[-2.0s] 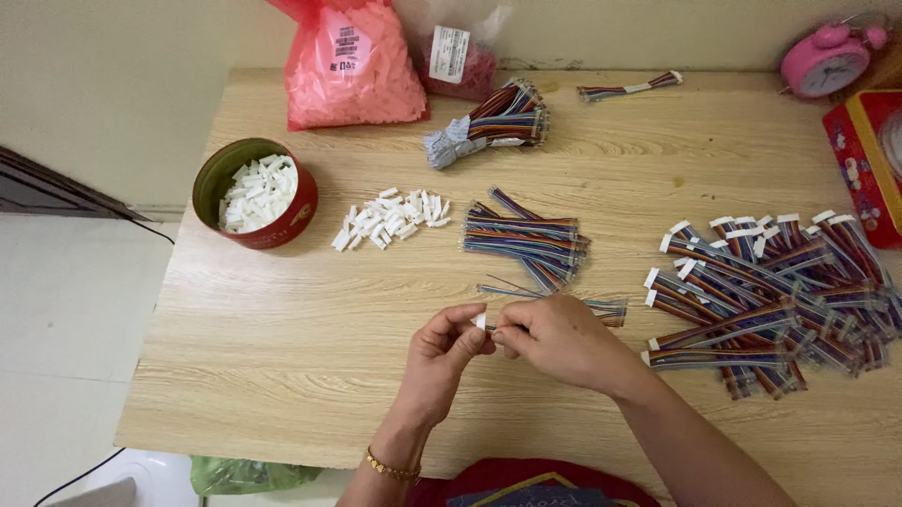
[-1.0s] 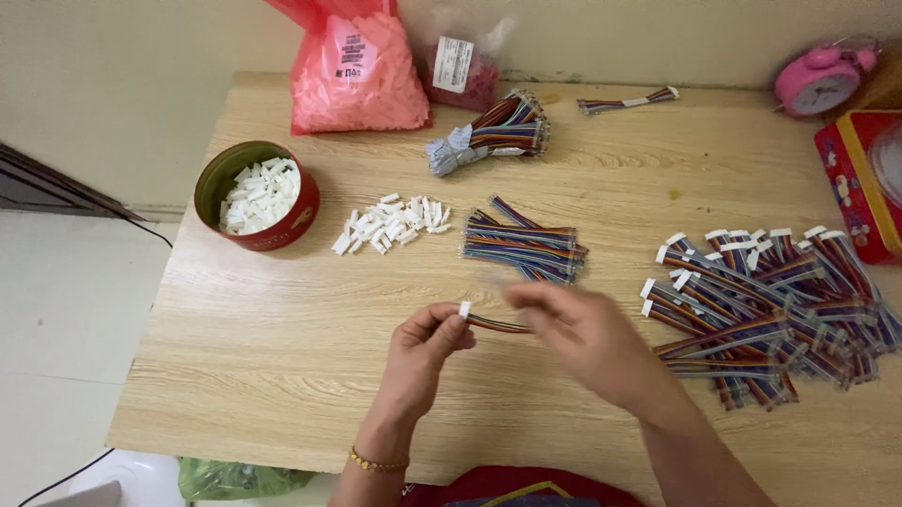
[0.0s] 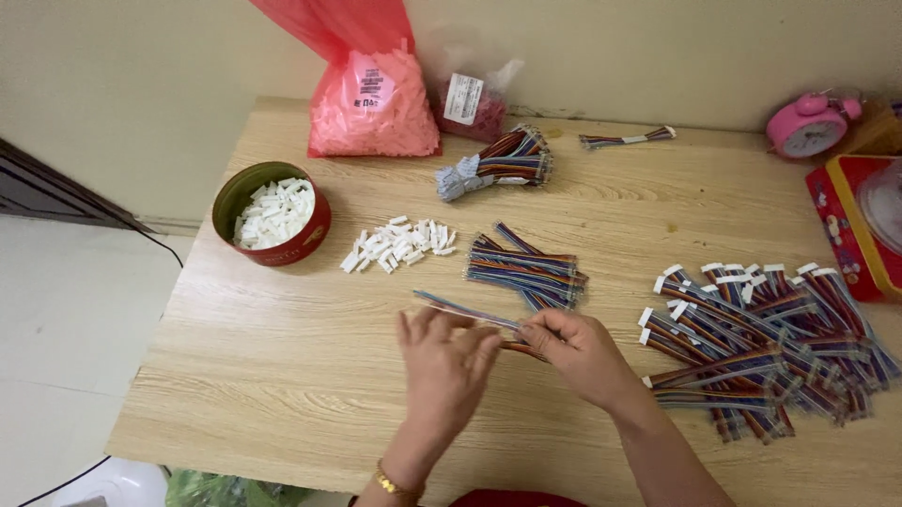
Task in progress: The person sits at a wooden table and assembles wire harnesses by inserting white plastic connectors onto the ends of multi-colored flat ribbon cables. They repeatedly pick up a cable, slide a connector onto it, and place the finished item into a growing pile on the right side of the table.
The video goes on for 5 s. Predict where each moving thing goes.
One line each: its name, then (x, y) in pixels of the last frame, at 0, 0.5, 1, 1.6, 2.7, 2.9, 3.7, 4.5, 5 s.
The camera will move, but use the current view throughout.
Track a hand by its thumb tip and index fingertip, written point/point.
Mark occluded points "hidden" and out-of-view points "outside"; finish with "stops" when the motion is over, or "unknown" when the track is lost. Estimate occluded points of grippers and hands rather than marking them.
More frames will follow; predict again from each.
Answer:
multi-colored ribbon cable with white connector: (493, 332) (490, 334) (491, 340) (510, 344) (505, 353) (505, 355) (507, 361) (525, 369) (524, 363)
left hand: (499, 338)/(489, 330) (512, 336)/(519, 345) (448, 319)/(451, 327) (484, 330)/(491, 337) (480, 333)/(484, 341) (483, 332)/(492, 339) (479, 332)/(491, 341) (471, 355)/(477, 348) (465, 345)/(478, 350)
right hand: (524, 330)/(520, 341) (522, 338)/(515, 350) (543, 343)/(539, 354) (498, 335)/(487, 332) (494, 343)/(498, 351) (499, 339)/(499, 349) (500, 341)/(497, 354) (508, 345)/(504, 351) (499, 357)/(499, 363)

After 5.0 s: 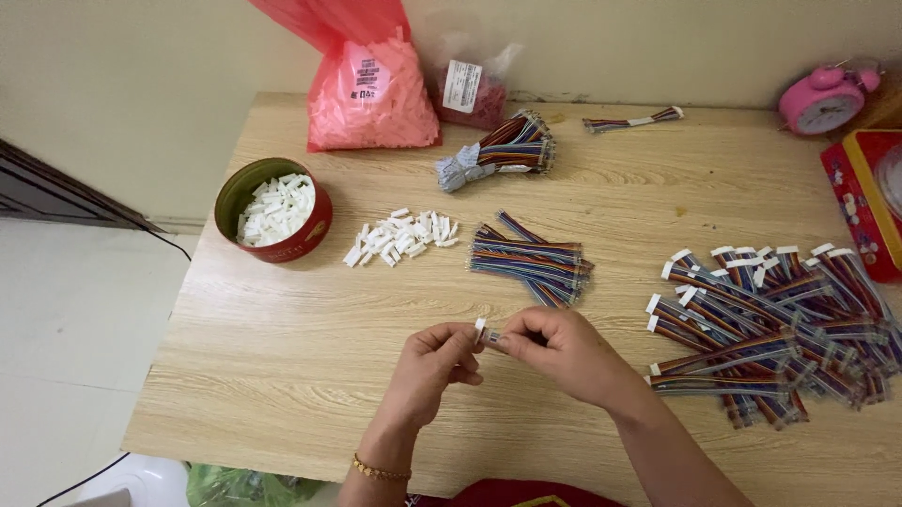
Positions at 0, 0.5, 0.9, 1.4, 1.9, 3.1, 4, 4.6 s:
multi-colored ribbon cable with white connector: (527, 348) (521, 357) (525, 359) (527, 354) (527, 352) (531, 353) (542, 359) (537, 358)

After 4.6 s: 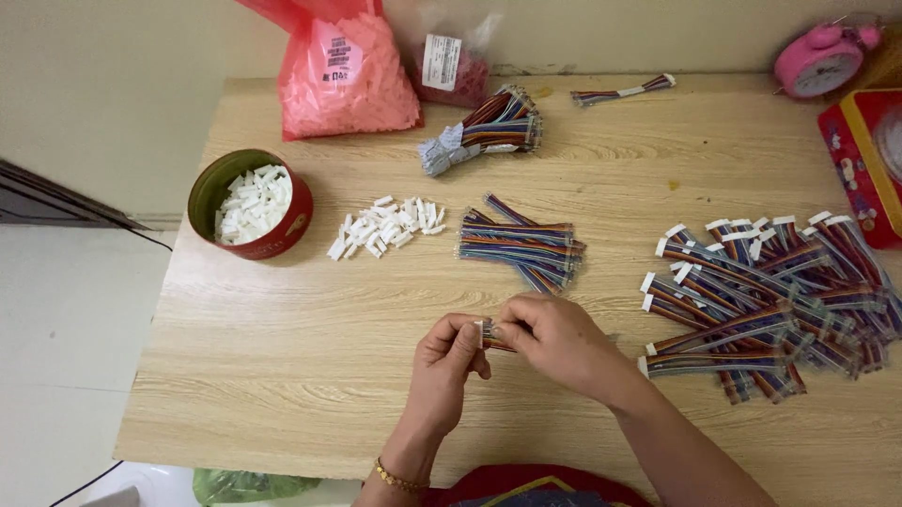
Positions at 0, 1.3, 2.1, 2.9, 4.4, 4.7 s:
multi-colored ribbon cable with white connector: (533, 344) (537, 344) (737, 265) hidden hidden hidden
multi-colored ribbon cable: hidden hidden hidden (536, 220) (453, 279) (415, 283)
left hand: (473, 325)/(487, 330) (481, 325)/(491, 335) (462, 329)/(465, 311) (486, 335)/(491, 321) (472, 301)/(470, 290) (456, 299)/(461, 304)
right hand: (498, 330)/(507, 333) (499, 336)/(507, 339) (682, 258)/(695, 248) (567, 232)/(571, 226) (514, 304)/(505, 312) (497, 324)/(503, 258)

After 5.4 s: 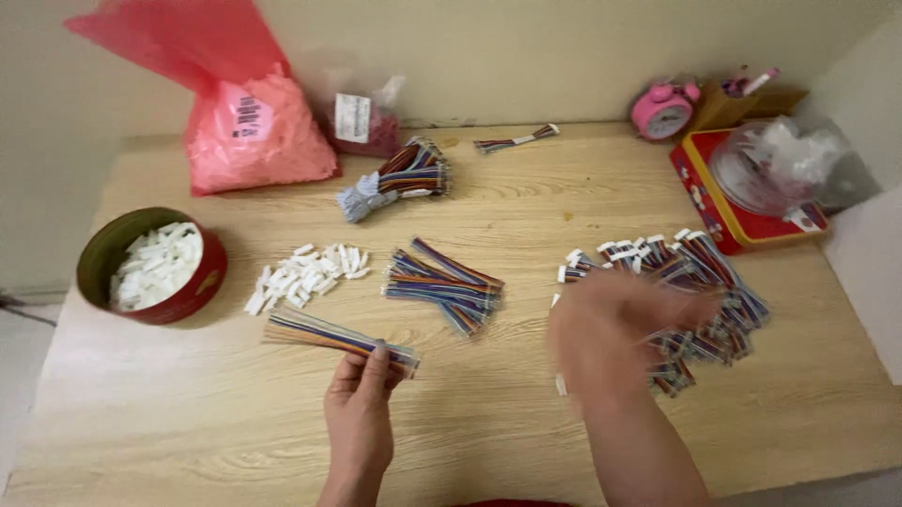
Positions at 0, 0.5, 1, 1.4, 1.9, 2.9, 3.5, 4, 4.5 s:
multi-colored ribbon cable: (342, 339) (351, 339) (367, 343) (382, 342) (430, 342) (439, 351) (442, 354) (439, 348) (468, 327)
left hand: (377, 352)/(382, 357) (391, 353)/(396, 356) (400, 350)/(408, 351) (377, 344)/(387, 355) (362, 345)/(376, 343) (409, 355)/(420, 356) (403, 350)/(417, 343) (410, 352)/(424, 349) (384, 309)/(384, 303)
right hand: (456, 354)/(434, 303) (465, 303)/(489, 269) (422, 363)/(420, 352) (444, 355)/(444, 366) (485, 349)/(479, 355) (421, 360)/(413, 365) (425, 359)/(422, 371) (425, 361)/(418, 367) (455, 334)/(449, 339)

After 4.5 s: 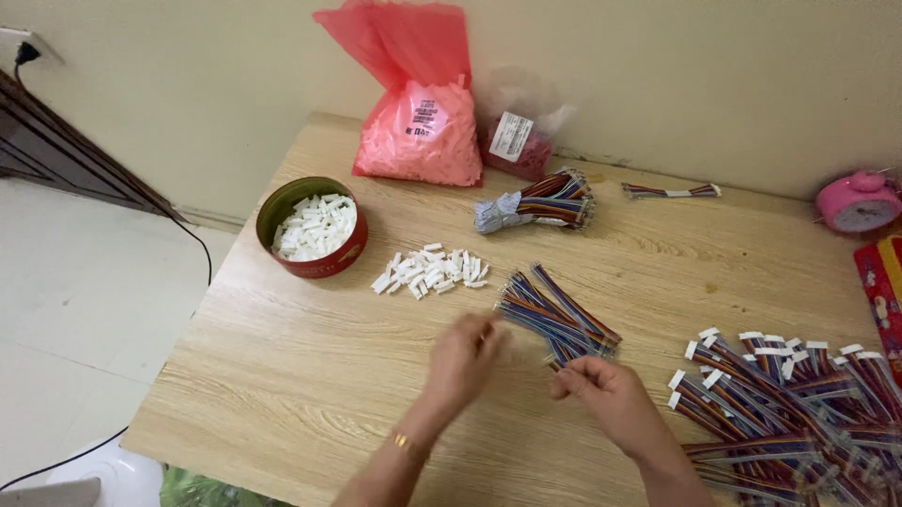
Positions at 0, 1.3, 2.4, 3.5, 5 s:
multi-colored ribbon cable: (581, 375) (563, 402) (566, 409) (585, 426) (593, 428)
small white plastic connector: hidden hidden (524, 400) (505, 392) (507, 398)
left hand: (504, 329)/(502, 322) (526, 413)/(529, 406) (520, 412)/(531, 378) (496, 390)/(513, 371) (496, 394)/(515, 375)
right hand: (566, 377)/(557, 379) (547, 395)/(539, 405) (540, 405)/(533, 418) (536, 420)/(539, 431) (529, 421)/(539, 432)

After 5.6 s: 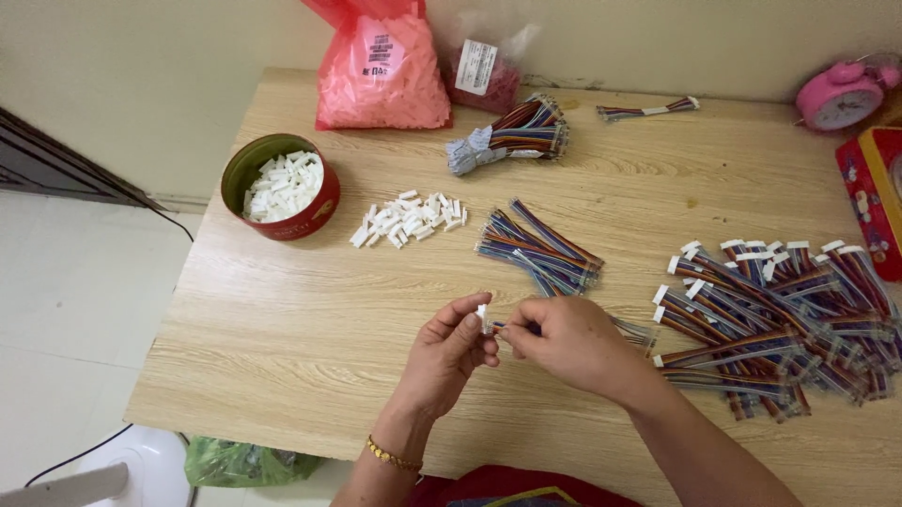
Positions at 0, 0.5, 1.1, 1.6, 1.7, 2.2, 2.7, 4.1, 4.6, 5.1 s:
multi-colored ribbon cable: (567, 331) (570, 332) (571, 333) (569, 332) (568, 332) (572, 335) (572, 335) (542, 339) (530, 336) (536, 334)
left hand: (473, 317)/(488, 297) (477, 320)/(487, 299) (477, 319)/(488, 300) (477, 325)/(488, 304) (477, 325)/(487, 305) (478, 327)/(487, 307) (488, 332)/(494, 313) (485, 338)/(492, 323) (477, 330)/(488, 321) (475, 331)/(485, 320)
right hand: (505, 332)/(516, 344) (505, 334)/(517, 341) (505, 332)/(517, 337) (504, 337)/(513, 348) (503, 334)/(514, 344) (502, 337)/(515, 342) (509, 338)/(518, 347) (501, 342)/(503, 347) (499, 349)/(504, 349) (492, 341)/(497, 347)

